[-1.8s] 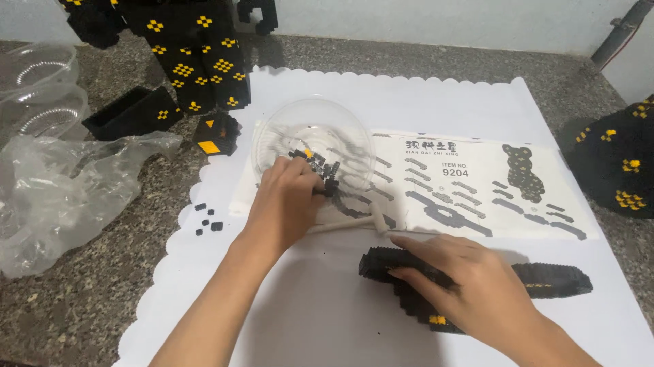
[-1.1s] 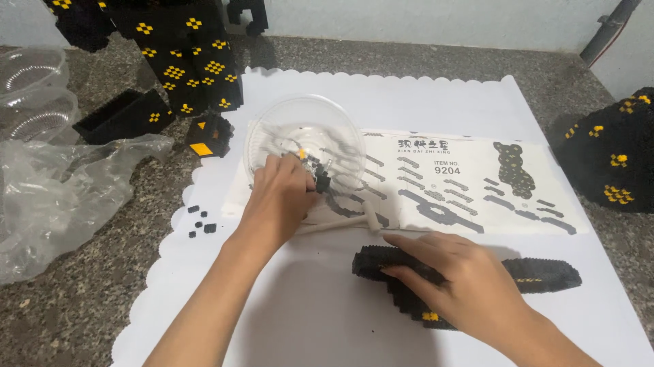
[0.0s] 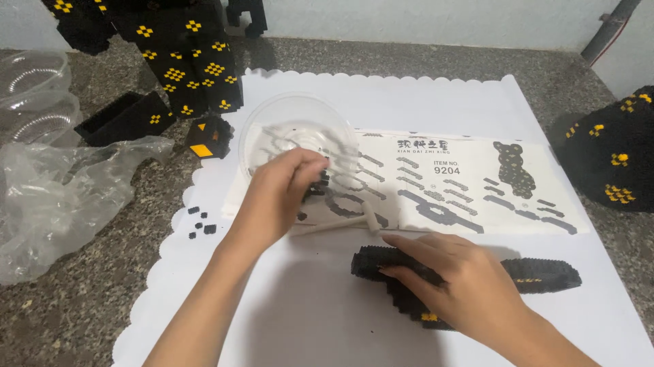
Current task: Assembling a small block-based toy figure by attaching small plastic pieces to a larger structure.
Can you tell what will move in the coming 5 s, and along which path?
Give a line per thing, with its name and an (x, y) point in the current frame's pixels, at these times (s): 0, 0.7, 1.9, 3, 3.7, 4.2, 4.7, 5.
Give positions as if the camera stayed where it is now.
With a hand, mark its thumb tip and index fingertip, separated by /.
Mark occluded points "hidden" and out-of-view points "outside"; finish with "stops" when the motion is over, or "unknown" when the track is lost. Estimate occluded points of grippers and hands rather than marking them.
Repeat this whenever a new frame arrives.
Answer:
black and yellow flat block assembly: (457, 282) (461, 276) (470, 270) (478, 269) (482, 268) (480, 269) (470, 277) (468, 271)
tiny black brick: (325, 163) (377, 226) hidden hidden hidden hidden hidden hidden
left hand: (319, 164)/(321, 175) (374, 228)/(384, 225) (382, 240)/(393, 239) (372, 250)/(391, 246) (367, 253)/(392, 246) (378, 241)/(390, 238) (383, 224)/(388, 222) (360, 225)/(366, 229)
right hand: (392, 274)/(385, 237) (403, 264)/(401, 234) (414, 254)/(415, 223) (421, 246)/(423, 230) (420, 245)/(424, 231) (420, 243)/(422, 229) (410, 262)/(407, 235) (412, 271)/(402, 251)

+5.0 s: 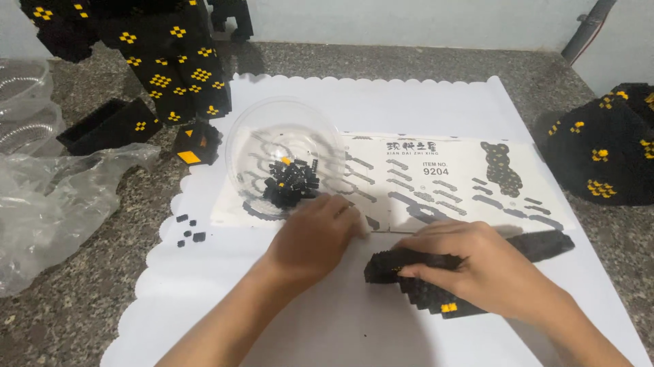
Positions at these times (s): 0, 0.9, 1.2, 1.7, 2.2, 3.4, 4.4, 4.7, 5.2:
small white plastic mallet: hidden (392, 247) (389, 251) (378, 220) (377, 214) (384, 234) (368, 225) stops
left hand: (351, 228)/(357, 232) (379, 254)/(395, 241) (377, 258)/(393, 249) (368, 227)/(378, 227) (368, 219)/(354, 249) (374, 242)/(372, 249) (348, 229)/(364, 218) (349, 225)/(371, 231) (354, 217)/(361, 215)
right hand: (403, 273)/(393, 253) (395, 279)/(388, 251) (396, 277)/(390, 249) (398, 272)/(386, 242) (393, 271)/(378, 238) (384, 273)/(380, 251) (388, 275)/(386, 238) stops

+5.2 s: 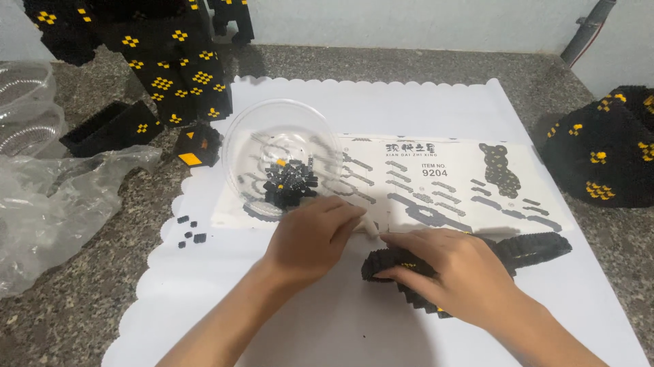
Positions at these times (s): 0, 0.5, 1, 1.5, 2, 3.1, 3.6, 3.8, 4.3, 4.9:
left hand: (354, 218)/(361, 215) (363, 230)/(371, 226) (332, 192)/(329, 208) (282, 184)/(292, 170) (284, 180)/(290, 177) (384, 246)/(400, 216) (405, 277)/(398, 228) (392, 281)/(392, 240) (390, 273)/(377, 262) (386, 271)/(378, 253)
right hand: (387, 275)/(384, 237) (386, 276)/(386, 238) (386, 274)/(387, 237) (389, 273)/(387, 238) (389, 274)/(386, 236) (399, 258)/(398, 229) (412, 244)/(403, 238) (411, 252)/(402, 249) (418, 252)/(406, 246) (408, 255)/(401, 245)

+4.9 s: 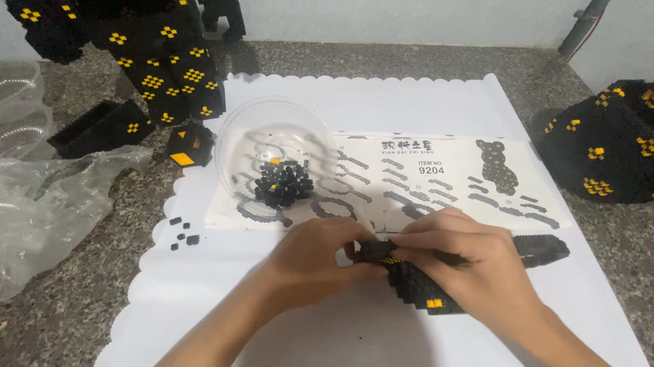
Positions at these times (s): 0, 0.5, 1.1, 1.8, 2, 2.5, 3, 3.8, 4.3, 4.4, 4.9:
black and yellow flat block assembly: (450, 269) (449, 270) (444, 269) (442, 269) (442, 270) (439, 268) stops
left hand: (382, 272)/(373, 254) (376, 261)/(372, 249) stops
right hand: (404, 256)/(396, 246) (403, 252)/(396, 238) (409, 250)/(399, 250) (407, 252)/(401, 254) (408, 252)/(399, 255) (405, 251)/(400, 261) (404, 254)/(400, 260) (405, 254)/(398, 254) stops

